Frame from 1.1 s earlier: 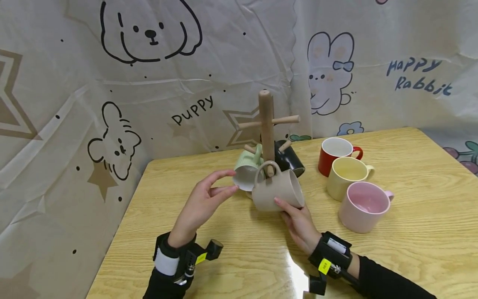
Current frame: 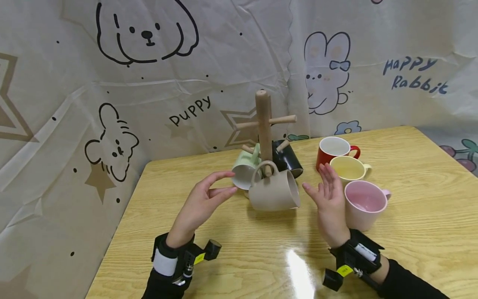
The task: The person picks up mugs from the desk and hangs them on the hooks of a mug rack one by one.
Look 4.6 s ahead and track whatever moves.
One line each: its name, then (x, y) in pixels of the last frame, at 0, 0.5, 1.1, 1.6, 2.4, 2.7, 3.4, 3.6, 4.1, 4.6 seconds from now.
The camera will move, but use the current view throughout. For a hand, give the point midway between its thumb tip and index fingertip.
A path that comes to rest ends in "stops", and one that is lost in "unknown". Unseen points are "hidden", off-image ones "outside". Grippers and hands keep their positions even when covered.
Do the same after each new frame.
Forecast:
pink mug: (364, 204) (364, 204) (362, 205) (352, 194) (330, 171) (291, 168) (272, 190) (269, 186) (258, 187) (257, 188)
left hand: (231, 180) (231, 182) (232, 184) (232, 184) (233, 184) (232, 185) (233, 184) (232, 181) (253, 178) (253, 178)
right hand: (308, 171) (361, 184) (371, 193) unknown

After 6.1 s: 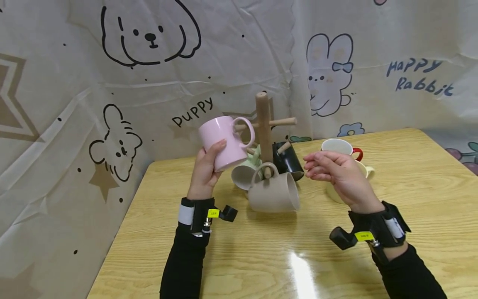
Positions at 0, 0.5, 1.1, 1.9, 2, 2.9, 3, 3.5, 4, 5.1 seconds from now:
beige mug: (273, 193) (273, 193) (273, 193) (273, 193) (273, 193) (273, 193) (273, 193) (262, 190) (252, 185) (242, 184)
pink mug: (223, 143) (242, 147) (243, 147) (244, 150) (244, 150) (244, 150) (244, 150) (243, 142) (241, 133) (241, 133)
left hand: (219, 140) (234, 142) (232, 141) (205, 165) (206, 167) (213, 171) stops
right hand: (302, 157) (299, 160) (295, 163) (286, 128) (283, 128) (280, 129) (281, 130) (275, 131) (264, 130) (343, 138)

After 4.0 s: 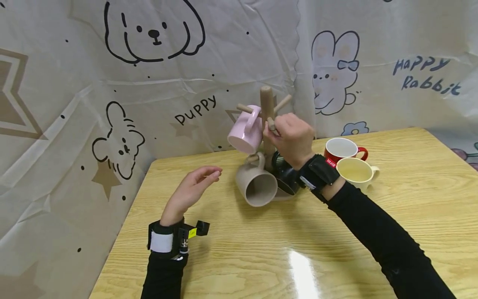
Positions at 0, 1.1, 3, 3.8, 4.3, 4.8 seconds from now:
pale yellow mug: (356, 174) (356, 174) hidden (290, 175) (273, 185) (273, 181)
right hand: (268, 129) (349, 137) unknown

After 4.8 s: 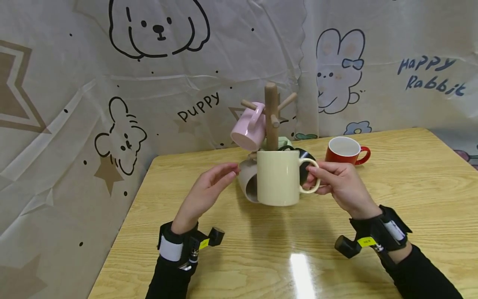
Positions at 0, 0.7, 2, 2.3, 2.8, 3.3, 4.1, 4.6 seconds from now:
pale yellow mug: (279, 178) (279, 180) (254, 146) (258, 146) (266, 146) (276, 148) stops
left hand: (232, 169) (274, 162) (246, 133) (248, 133) (255, 141) (250, 144) (221, 155) (221, 175)
right hand: (301, 169) (300, 169) (319, 156) (318, 156) (318, 156) (318, 158) (313, 160) (309, 125)

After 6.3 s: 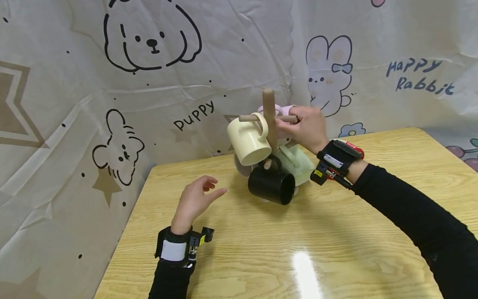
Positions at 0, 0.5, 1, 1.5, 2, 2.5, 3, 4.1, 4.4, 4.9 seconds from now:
pink mug: (282, 112) (282, 110) (298, 132) stops
pale yellow mug: (249, 140) (250, 134) (247, 129) stops
red mug with white inside: (338, 149) (338, 149) (338, 149) (338, 149) (336, 159) (343, 155) (354, 148) (274, 187) (269, 194) (261, 200)
left hand: (218, 185) (219, 185) (220, 185) (219, 185) (220, 186) (219, 186) (219, 186) (217, 185) (221, 179) (257, 187)
right hand: (281, 125) (271, 127) (269, 135) (334, 122) (345, 153) (357, 152) (373, 145) (299, 178) (296, 184) (286, 189)

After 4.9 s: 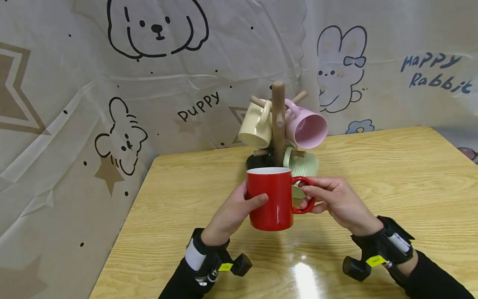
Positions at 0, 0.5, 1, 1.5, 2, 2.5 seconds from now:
red mug with white inside: (270, 199) (270, 198) (264, 180) (261, 152) (269, 149) (273, 148)
left hand: (264, 183) (269, 185) (260, 168) (253, 143) (259, 140) (262, 143)
right hand: (294, 186) (290, 187) (310, 166) (325, 160) (325, 160) (320, 162)

